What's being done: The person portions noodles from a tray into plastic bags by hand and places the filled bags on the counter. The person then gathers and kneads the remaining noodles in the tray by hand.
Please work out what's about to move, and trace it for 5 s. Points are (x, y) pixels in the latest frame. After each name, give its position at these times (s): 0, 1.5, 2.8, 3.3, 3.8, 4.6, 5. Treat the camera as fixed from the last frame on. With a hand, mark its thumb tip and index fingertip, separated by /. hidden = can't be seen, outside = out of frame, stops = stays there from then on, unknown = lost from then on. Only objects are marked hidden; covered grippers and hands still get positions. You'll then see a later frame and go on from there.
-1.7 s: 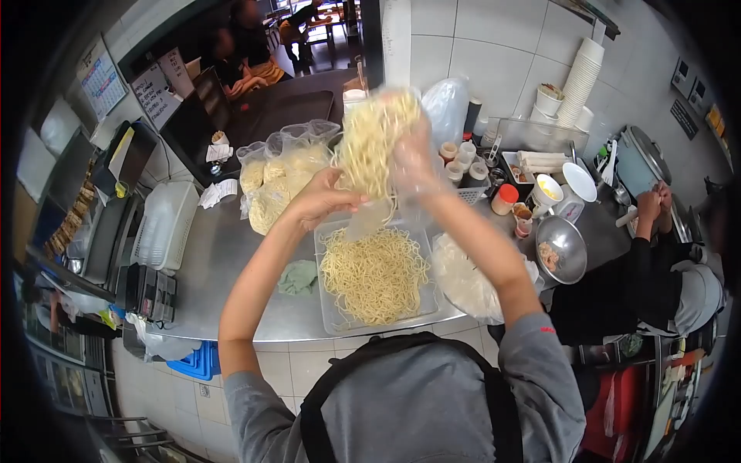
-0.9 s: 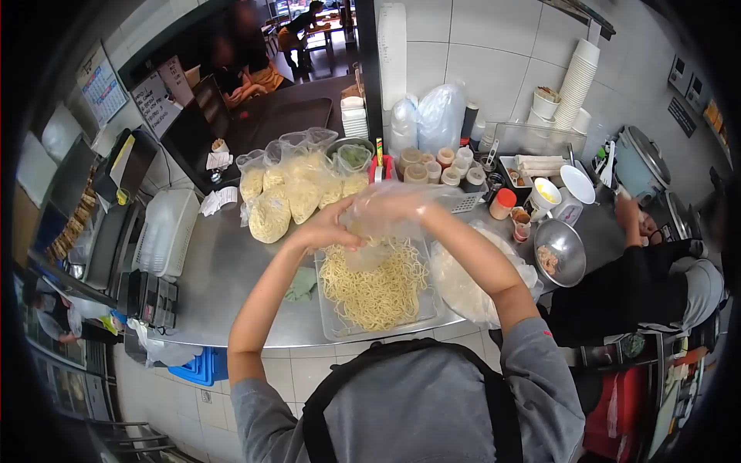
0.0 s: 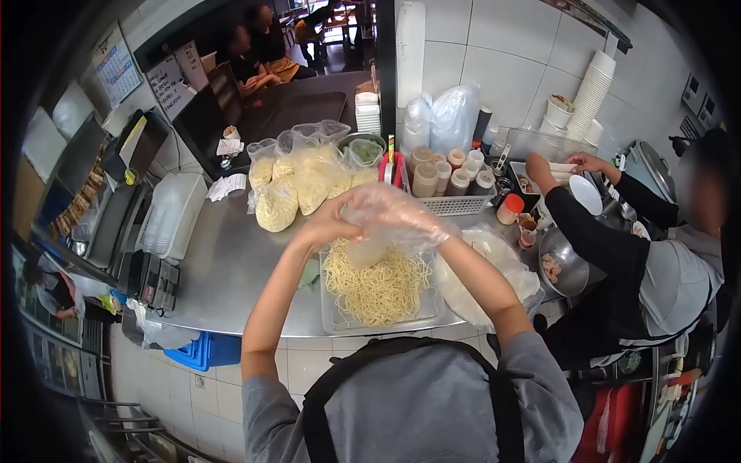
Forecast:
clear plastic bag of noodles: (366, 241) (318, 239) (313, 241) hidden hidden (343, 212) (328, 231)
bunch of long noodle strands: hidden (379, 262) (364, 121) hidden hidden hidden hidden
left hand: (359, 234)/(360, 193) (308, 240)/(301, 200) (296, 239)/(293, 197) unknown
right hand: (363, 215)/(357, 201) (386, 262)/(382, 256) outside unknown

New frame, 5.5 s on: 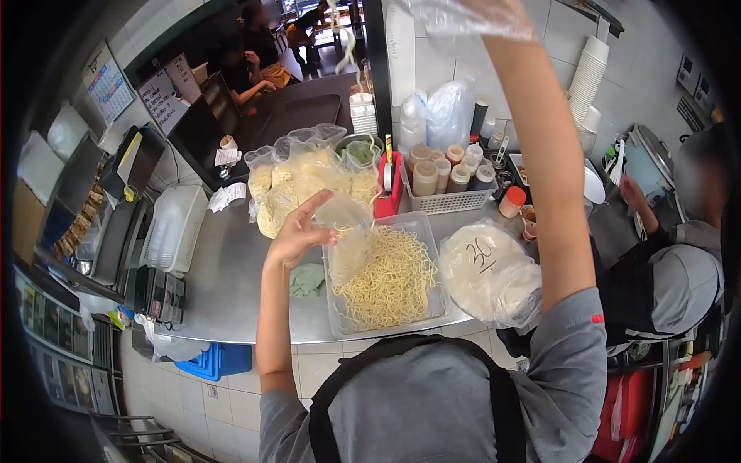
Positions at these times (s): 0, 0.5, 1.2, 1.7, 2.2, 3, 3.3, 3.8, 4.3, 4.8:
clear plastic bag of noodles: (348, 231) (366, 226) (367, 229) (373, 225) (532, 204) (587, 238) (575, 253) (575, 257) (570, 259) (568, 260)
few noodle strands: (373, 152) (349, 55) hidden hidden hidden hidden hidden hidden hidden hidden

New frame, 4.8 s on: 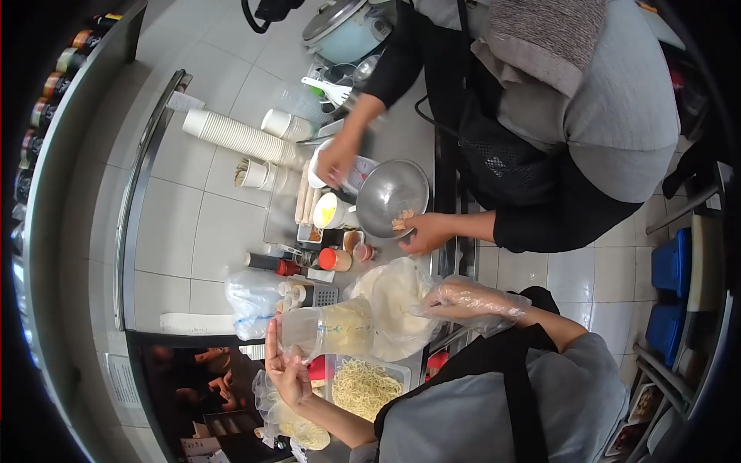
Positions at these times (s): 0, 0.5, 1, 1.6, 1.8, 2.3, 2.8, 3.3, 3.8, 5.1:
clear plastic bag of noodles: (328, 330) (329, 325) (329, 326) (326, 330) (326, 332) (327, 331) (324, 331) (288, 294) (281, 318) (322, 156)
left hand: (301, 356)/(273, 321) (301, 353)/(274, 317) (301, 352)/(275, 317) (300, 355)/(273, 322) (301, 357)/(275, 323) (304, 356)/(277, 320) (301, 355)/(274, 318) (258, 312)/(236, 278) (246, 331)/(226, 298) (314, 141)/(309, 124)
right hand: (430, 314)/(428, 309) (429, 312)/(426, 306) (426, 313)/(425, 308) (423, 317)/(422, 311) (422, 317)/(421, 311) (421, 320)/(420, 315) (419, 323)/(421, 317) (411, 333)/(407, 330) (416, 342)/(413, 336) (521, 236)/(515, 230)

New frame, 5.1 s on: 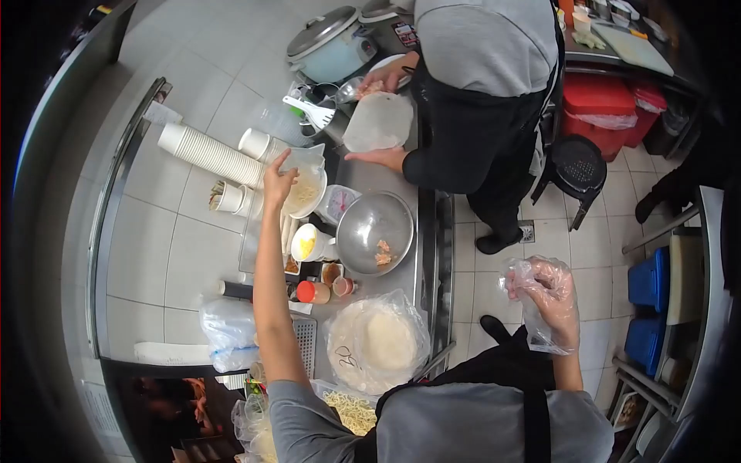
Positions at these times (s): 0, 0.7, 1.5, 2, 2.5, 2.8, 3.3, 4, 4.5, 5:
clear plastic bag of noodles: (302, 185) (311, 188) outside outside (294, 453) stops
bundle of clear plastic bags: hidden hidden hidden hidden hidden hidden hidden (216, 351) (235, 350) (221, 363)
left hand: (295, 169)/(291, 150) (321, 190)/(313, 162) outside/(213, 460) outside outside (216, 382)/(206, 378) (205, 358)/(209, 357) (208, 343)/(201, 345) (238, 362)/(239, 361) (246, 356)/(248, 355)
right hand: (520, 286)/(513, 279) (515, 274)/(508, 275) (331, 447)/(329, 444) outside (290, 462)/(276, 442) (290, 462)/(275, 440) (323, 425)/(322, 401) (318, 436)/(317, 421) (253, 425)/(248, 414) (192, 365)/(184, 368)

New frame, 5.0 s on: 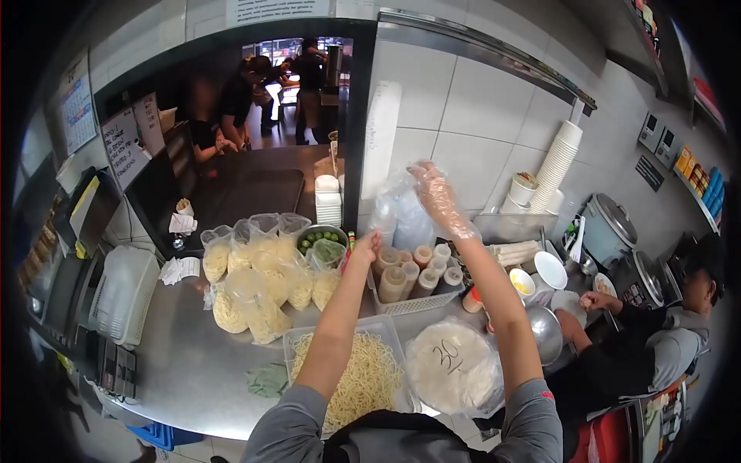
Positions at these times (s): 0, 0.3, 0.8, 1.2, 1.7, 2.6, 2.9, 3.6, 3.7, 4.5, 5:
bundle of clear plastic bags: (388, 208) (384, 207) (386, 206) (387, 201) (387, 205) (386, 210) (385, 209) (386, 206) (388, 206) (387, 196) (399, 148)
left hand: (376, 229)/(374, 230) (368, 229)/(369, 231) (376, 232)/(375, 234) (373, 229)/(375, 233) (372, 239)/(374, 238) (375, 239)/(377, 238) (374, 238)/(376, 237) (372, 238)/(373, 235) (372, 236)/(373, 234) (367, 230)/(364, 228) (382, 189)/(377, 186)
right hand: (423, 188)/(412, 172) (406, 177)/(396, 173) (398, 168)/(396, 165) (399, 166)/(396, 160) (409, 155)/(404, 151) (396, 180)/(395, 176) (398, 172)/(395, 169) (401, 161)/(399, 156) (402, 161)/(401, 156) (401, 147)/(398, 143) (412, 91)/(411, 84)

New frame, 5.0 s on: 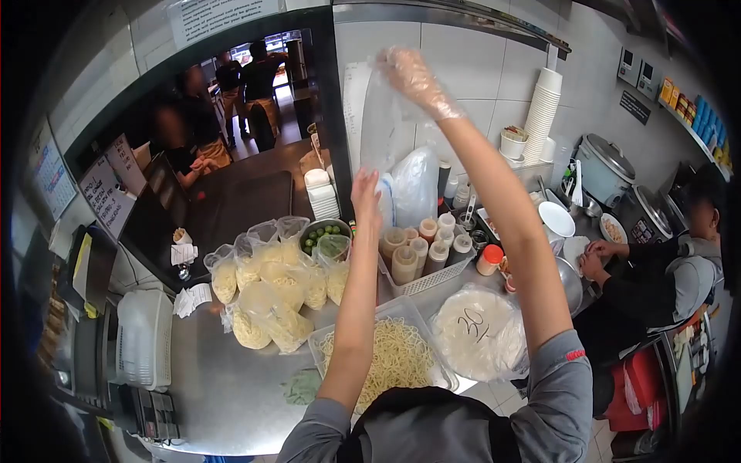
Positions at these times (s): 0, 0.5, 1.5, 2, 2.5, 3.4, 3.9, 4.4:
bundle of clear plastic bags: (382, 127) (415, 169) (343, 258) (343, 258) (343, 258) (343, 258) (343, 258) hidden
clear plastic bag with blue print: hidden hidden (345, 319) (290, 381) (275, 419) (333, 372) (303, 405) (306, 409)
handful of yellow noodles: hidden hidden hidden hidden (373, 366) (360, 351) (376, 361) (352, 248)
left hand: (373, 173)/(367, 170) (344, 204)/(334, 196) (319, 346)/(310, 320) (276, 411)/(255, 382) (266, 433)/(249, 413) (321, 397)/(311, 367) (278, 436)/(258, 407) (281, 435)/(264, 403)
right hand: (383, 67)/(380, 60) (483, 95)/(487, 92) (412, 301)/(421, 242) (379, 386)/(364, 358) (381, 354)/(369, 336) (354, 358)/(338, 333) (388, 361)/(367, 342) (361, 268)/(344, 230)

